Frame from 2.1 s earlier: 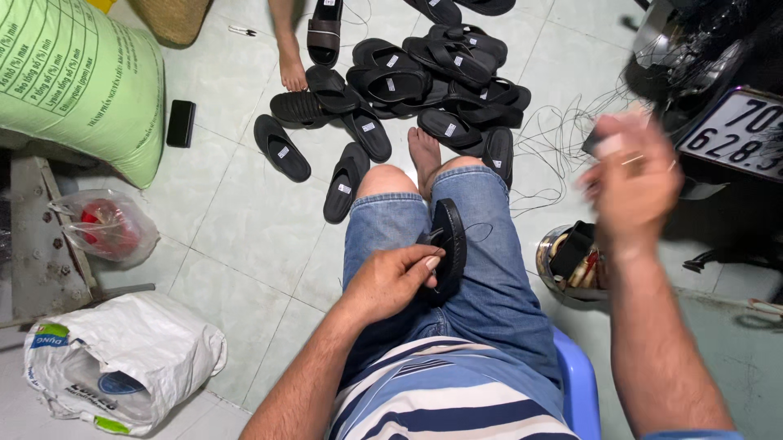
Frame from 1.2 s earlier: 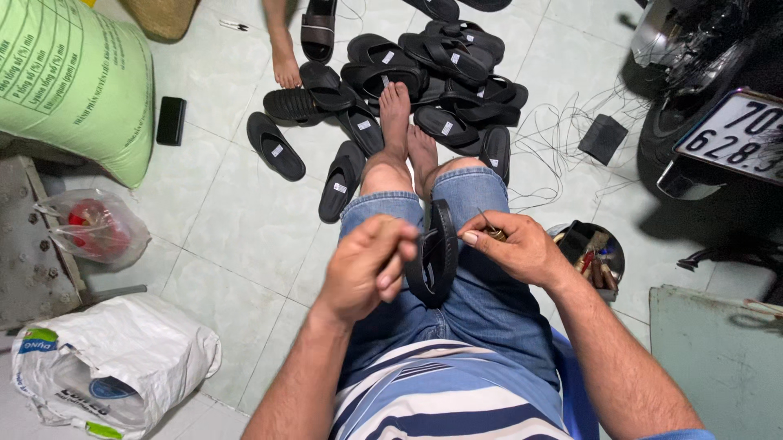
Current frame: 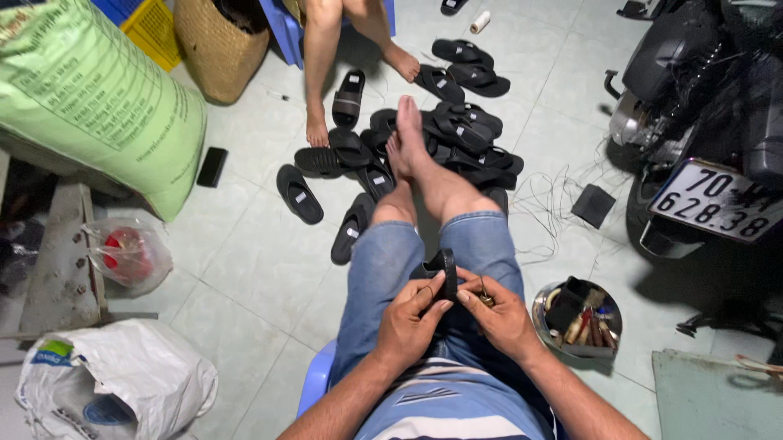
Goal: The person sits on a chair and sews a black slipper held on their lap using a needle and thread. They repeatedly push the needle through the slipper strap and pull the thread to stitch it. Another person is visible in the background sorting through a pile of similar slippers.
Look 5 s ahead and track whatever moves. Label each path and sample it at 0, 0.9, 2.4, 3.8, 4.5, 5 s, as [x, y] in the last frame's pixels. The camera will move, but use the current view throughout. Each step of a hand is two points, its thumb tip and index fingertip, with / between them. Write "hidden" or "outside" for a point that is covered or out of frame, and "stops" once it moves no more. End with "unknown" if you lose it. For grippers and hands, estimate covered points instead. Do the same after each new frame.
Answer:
black slipper: [445, 271] [438, 246] [444, 250] [445, 247] [444, 258] [442, 255]
sewing awl needle: [485, 295] [461, 270] [468, 266] hidden [487, 280] [439, 281]
black sewing thread: [427, 291] hidden [369, 287] hidden [371, 287] hidden
left hand: [446, 304]/[443, 274] [440, 284]/[442, 277] [459, 273]/[460, 266] [448, 275]/[466, 250] [446, 284]/[444, 244] [433, 288]/[431, 254]
right hand: [462, 295]/[456, 298] [436, 278]/[442, 281] [488, 275]/[473, 268] [478, 283]/[464, 268] [462, 285]/[461, 284] [445, 285]/[440, 279]

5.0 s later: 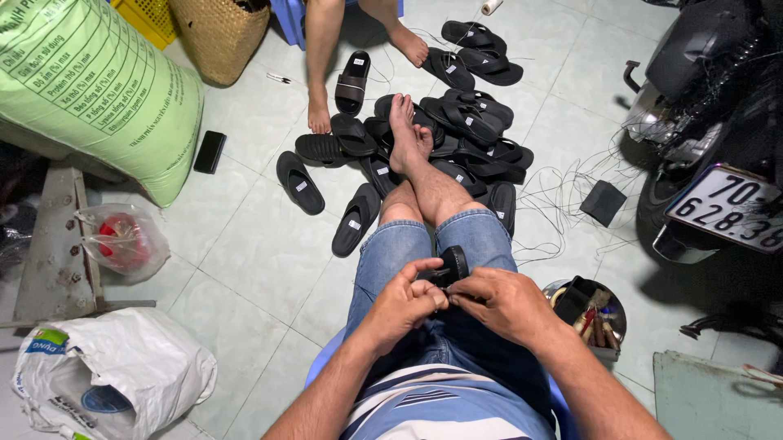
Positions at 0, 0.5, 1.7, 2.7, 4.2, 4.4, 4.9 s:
black slipper: [451, 264] [449, 276] [448, 291] [445, 282] [449, 267] [450, 266] [455, 257]
sewing awl needle: [448, 293] hidden [501, 287] [491, 303] [469, 284] [470, 282] [481, 274]
left hand: [442, 300]/[440, 263] [438, 299]/[448, 294] [417, 315]/[431, 322] [446, 308]/[450, 278] [456, 292]/[455, 285] [460, 291]/[458, 282] [473, 282]/[474, 276]
right hand: [455, 298]/[449, 291] [575, 249]/[579, 219] [480, 286]/[481, 293] [473, 307]/[480, 317] [495, 293]/[474, 283] [495, 291]/[476, 282] [502, 286]/[484, 275]

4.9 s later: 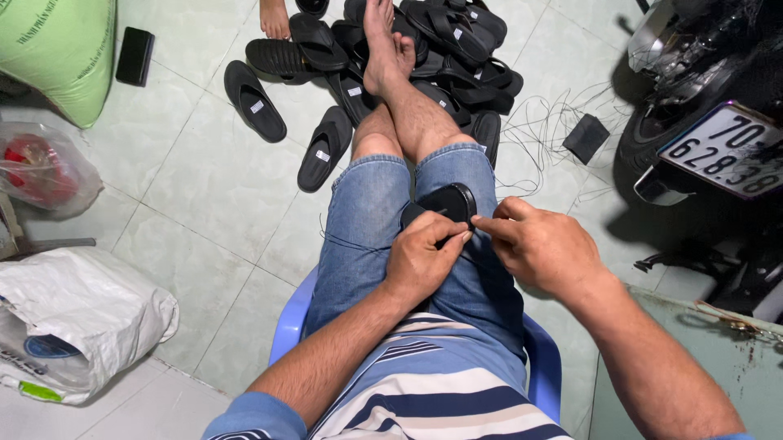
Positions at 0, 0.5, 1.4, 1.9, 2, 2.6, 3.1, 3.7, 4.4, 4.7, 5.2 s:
black slipper: [447, 205] [449, 218] [453, 219] [452, 213] [454, 227] [444, 222] [450, 208] [446, 223] [440, 225] [438, 223] [445, 216]
sewing awl needle: [473, 225] [465, 227] [465, 228] [479, 235] [482, 236] [498, 245] [512, 226] [503, 242] [506, 214] [612, 190] [497, 230]
black sewing thread: [355, 242] hidden hidden hidden hidden [360, 241] [361, 237] [353, 238] [432, 220] hidden hidden
left hand: [465, 234]/[467, 227] [443, 247]/[442, 245] [441, 234]/[440, 208] [452, 245]/[467, 221] [454, 243]/[471, 216] [452, 249]/[461, 214] [459, 235]/[468, 214] [444, 236]/[439, 201] [410, 223]/[423, 212] [410, 244]/[423, 238] [408, 223]/[435, 247]
right hand: [497, 239]/[477, 226] [485, 242]/[472, 230] [486, 242]/[473, 233] [492, 253]/[473, 239] [529, 264]/[493, 243] [473, 247]/[474, 243] [479, 223]/[477, 212] [490, 223]/[481, 229] [476, 216]/[470, 206] [593, 180]/[589, 144] [473, 233]/[465, 224]

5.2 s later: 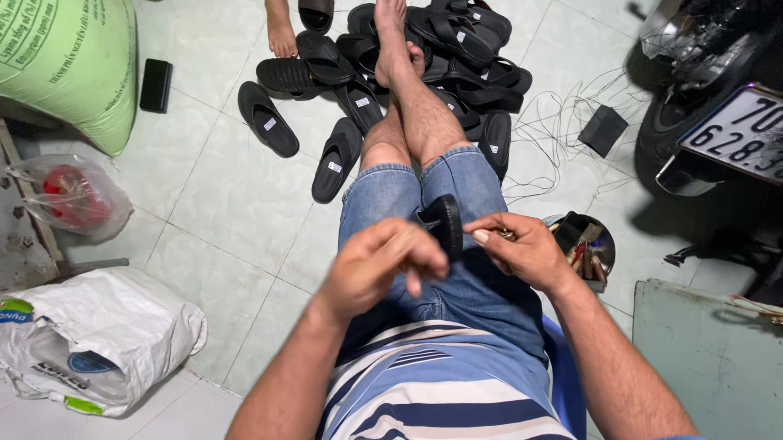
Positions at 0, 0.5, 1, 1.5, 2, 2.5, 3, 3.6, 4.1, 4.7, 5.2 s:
black slipper: [443, 225] [448, 226] [444, 232] [447, 217] [451, 211] [456, 229] [463, 230] [455, 226] [450, 212] [446, 230] [446, 227]
sewing awl needle: [503, 232] [508, 238] [472, 226] [465, 230] [480, 226] [471, 226] [492, 228] [517, 230] [452, 241] [489, 232] [501, 237]
black sewing thread: hidden hidden [369, 230] [369, 237] [369, 245] [443, 224] [406, 232] [363, 242] hidden hidden hidden
left hand: [406, 234]/[435, 256] [445, 239]/[452, 222] [302, 215]/[289, 220] [458, 241]/[457, 234] [475, 235]/[477, 230] [435, 245]/[438, 243] [455, 246]/[465, 214] [454, 243]/[455, 200] [445, 246]/[441, 207] [435, 256]/[446, 254] [458, 262]/[451, 232]
right hand: [479, 237]/[471, 228] [483, 239]/[478, 237] [490, 243]/[473, 226] [493, 238]/[471, 229] [498, 234]/[486, 224] [492, 237]/[482, 229] [487, 247]/[475, 234] [489, 237]/[488, 229] [452, 246]/[448, 236] [473, 239]/[464, 223] [479, 239]/[474, 239]

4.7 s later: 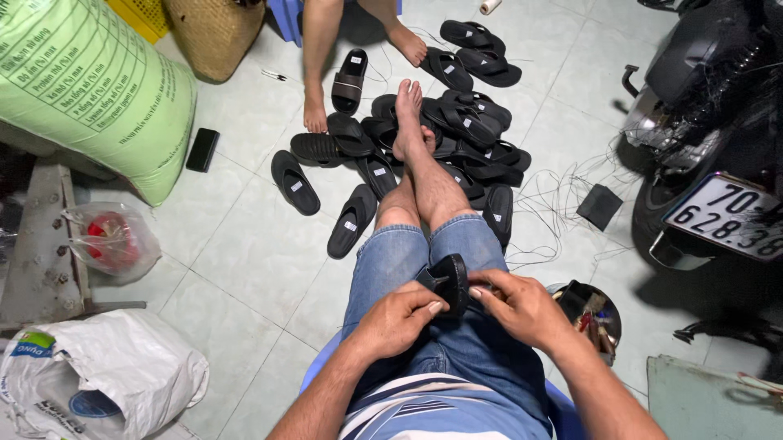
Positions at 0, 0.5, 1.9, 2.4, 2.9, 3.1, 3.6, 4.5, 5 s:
black slipper: [448, 282] [448, 280] [451, 278] [442, 272] [447, 269] [450, 266] [455, 272] [457, 276] [449, 276]
sewing awl needle: [487, 288] [498, 293] hidden [463, 289] [477, 286] [485, 283] [479, 282] [517, 293] [499, 290]
black sewing thread: hidden hidden [385, 276] [379, 287] [372, 299] [374, 297] [449, 273] [400, 284] [372, 290]
left hand: [437, 306]/[447, 306] [458, 312]/[453, 286] [307, 271]/[297, 272] [459, 307]/[454, 288] [468, 292]/[469, 287] [476, 287]/[480, 281] [461, 298]/[467, 296] [458, 282]/[477, 273] [452, 307]/[451, 283]
right hand: [473, 293]/[465, 279] [479, 294]/[474, 294] [532, 276]/[518, 260] [488, 299]/[473, 290] [502, 300]/[485, 285] [505, 299]/[489, 284] [499, 296]/[489, 282] [524, 308]/[507, 282] [483, 293]/[482, 299]

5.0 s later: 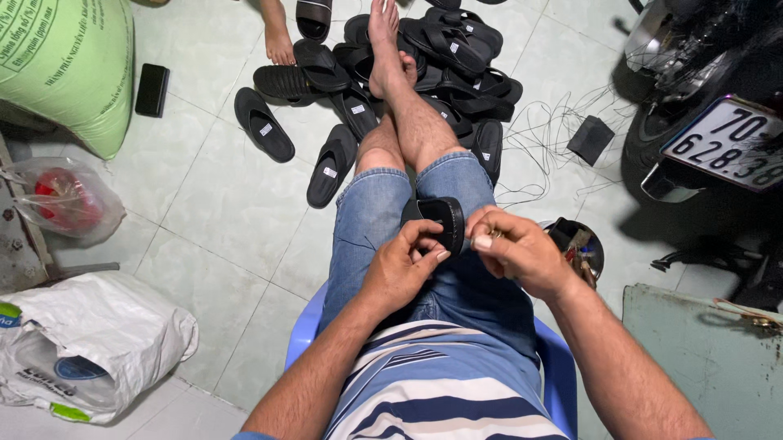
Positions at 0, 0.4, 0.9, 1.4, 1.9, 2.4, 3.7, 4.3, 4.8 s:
sewing awl needle: [494, 236] [444, 241] [600, 192] [489, 234] [490, 239] hidden [469, 225] [484, 224] [476, 226]
black sewing thread: [355, 242] hidden hidden hidden hidden hidden [361, 243] [362, 239] [441, 223]
left hand: [441, 255]/[440, 230] [432, 238]/[439, 225] [419, 255]/[432, 249] [419, 288]/[431, 307] [443, 235]/[452, 216] [443, 240]/[450, 236] [462, 235]/[454, 226] [477, 233]/[479, 228] [439, 249]/[434, 251]
right hand: [476, 240]/[475, 246] [453, 245]/[445, 236] [575, 186]/[583, 152] [472, 238]/[470, 231] [476, 240]/[472, 234] [476, 237]/[466, 232] [490, 234]/[476, 222] [504, 234]/[488, 222] [494, 235]/[482, 225]

